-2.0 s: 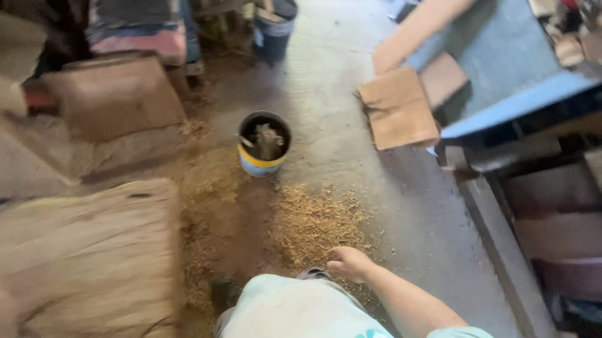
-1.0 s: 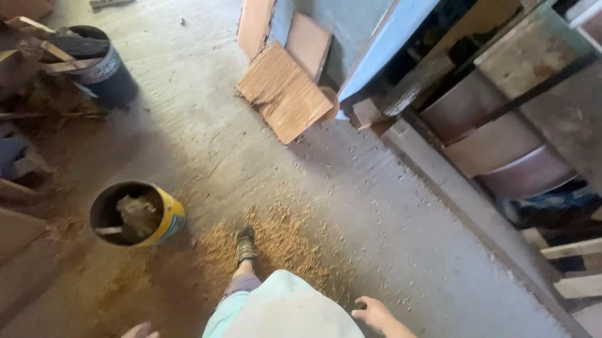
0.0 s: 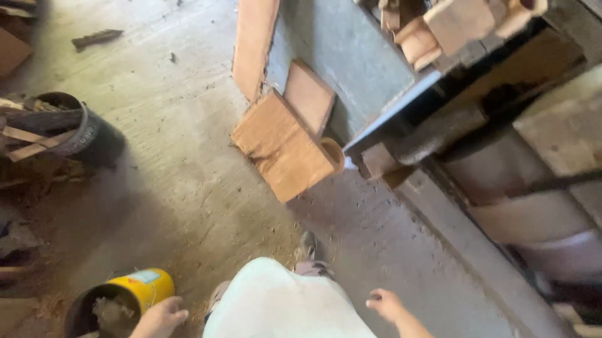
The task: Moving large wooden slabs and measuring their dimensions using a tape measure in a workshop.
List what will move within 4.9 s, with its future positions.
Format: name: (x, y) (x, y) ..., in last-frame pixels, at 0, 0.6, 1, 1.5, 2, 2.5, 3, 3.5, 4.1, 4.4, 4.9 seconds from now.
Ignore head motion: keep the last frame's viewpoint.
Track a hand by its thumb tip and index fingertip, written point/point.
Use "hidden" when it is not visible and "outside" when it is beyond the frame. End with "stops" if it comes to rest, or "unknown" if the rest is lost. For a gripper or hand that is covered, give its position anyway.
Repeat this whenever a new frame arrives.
thick rough-grained wood slab with bark edge: (282, 146) (282, 146) (282, 146) (282, 146) (277, 144) (278, 146) (275, 149) (257, 163) (249, 161) stops
left hand: (187, 313)/(181, 301) (207, 235)/(201, 227) (224, 185)/(223, 185) (270, 192)/(263, 193) (263, 195)/(258, 194) (261, 201)/(256, 197) (261, 197)/(257, 194) (257, 182)/(253, 178) (229, 88)/(213, 89) (231, 97)/(224, 97) (228, 98)/(224, 99)
right hand: (368, 304)/(370, 295) (343, 196)/(347, 188) (325, 165)/(330, 165) (313, 125)/(318, 125) (304, 129)/(314, 126) (298, 134)/(307, 131) (293, 137)/(302, 134) (275, 170)/(283, 154) (269, 179)/(277, 159) stops

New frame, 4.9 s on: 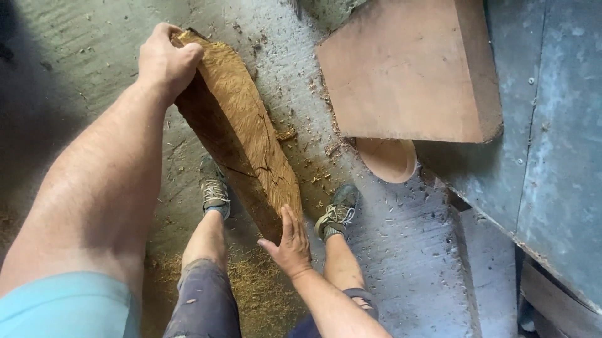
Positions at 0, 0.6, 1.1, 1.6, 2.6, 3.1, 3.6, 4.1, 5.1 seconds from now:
thick rough-grained wood slab with bark edge: (241, 139) (248, 184) (245, 245) (230, 273) (262, 305) (277, 317) (295, 315) (295, 319) outside
left hand: (188, 52)/(180, 34) (169, 172)/(159, 140) outside outside outside outside outside outside outside
right hand: (259, 243)/(284, 209) (294, 299)/(296, 260) outside outside outside outside outside outside outside

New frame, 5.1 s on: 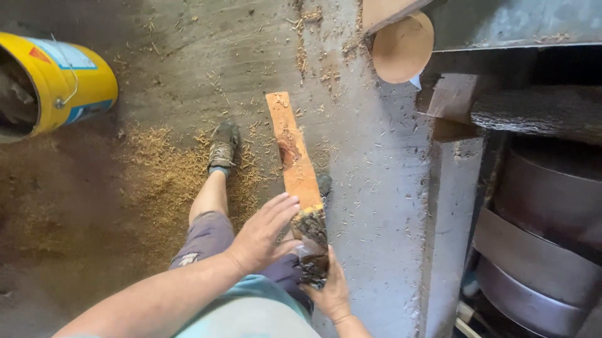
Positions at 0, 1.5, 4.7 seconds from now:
thick rough-grained wood slab with bark edge: (301, 188) (272, 205) (405, 68)
left hand: (300, 243)/(298, 206) (181, 262)/(199, 236) unknown
right hand: (299, 286)/(333, 249) (290, 252)/(327, 210) (413, 54)/(449, 67)

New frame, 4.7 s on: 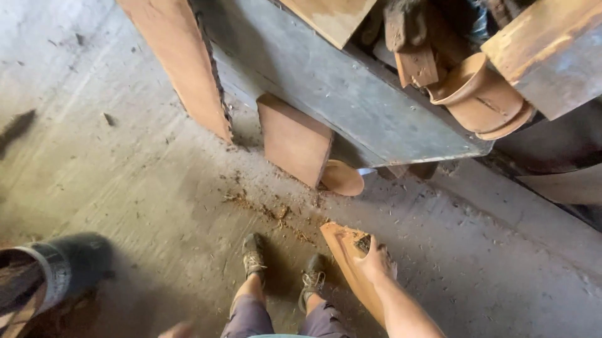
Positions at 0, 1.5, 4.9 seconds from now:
thick rough-grained wood slab with bark edge: (357, 265) (356, 258) (300, 195)
smooth reddish-brown rectangular wood slab: (294, 141) (270, 184) outside
right hand: (353, 256)/(376, 233) (356, 275)/(386, 246) (355, 263)/(357, 240)

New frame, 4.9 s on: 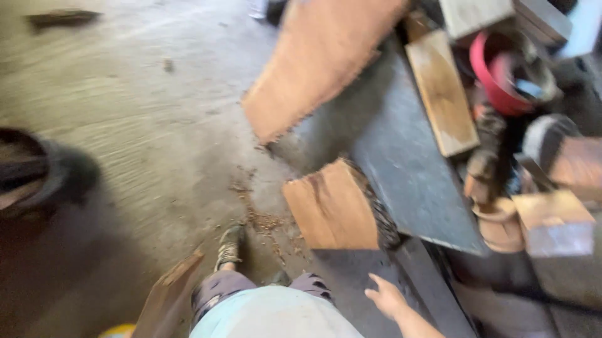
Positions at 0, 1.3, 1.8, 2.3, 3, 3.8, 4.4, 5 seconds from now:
smooth reddish-brown rectangular wood slab: (169, 300) hidden hidden outside outside outside outside outside

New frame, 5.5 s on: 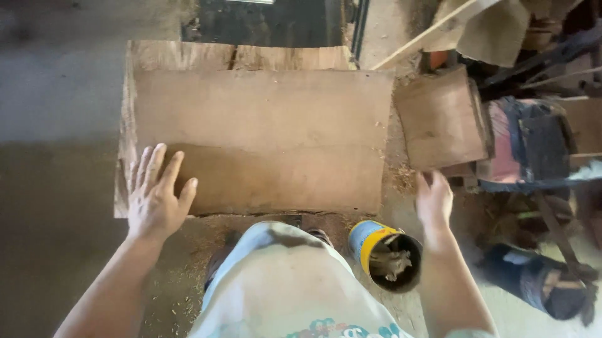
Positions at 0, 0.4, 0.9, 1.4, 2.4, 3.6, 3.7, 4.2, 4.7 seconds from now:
smooth reddish-brown rectangular wood slab: (261, 143) (271, 145) (274, 145) (273, 140) (275, 132) stops
black and yellow tape measure: outside outside outside outside outside (201, 241) (197, 263) (203, 304) (104, 310)
left hand: (195, 180)/(181, 153) (196, 184)/(181, 155) (192, 184)/(178, 155) (191, 138)/(182, 121) outside (160, 269)/(187, 247) (153, 298)/(180, 278) outside (10, 329)/(33, 320)
right hand: (418, 176)/(423, 174) (389, 190)/(389, 176) (349, 186)/(357, 158) (310, 163)/(322, 132) (291, 135)/(306, 110) (295, 162)/(310, 133) (286, 175)/(299, 145) outside/(139, 314) (3, 335)/(34, 302)

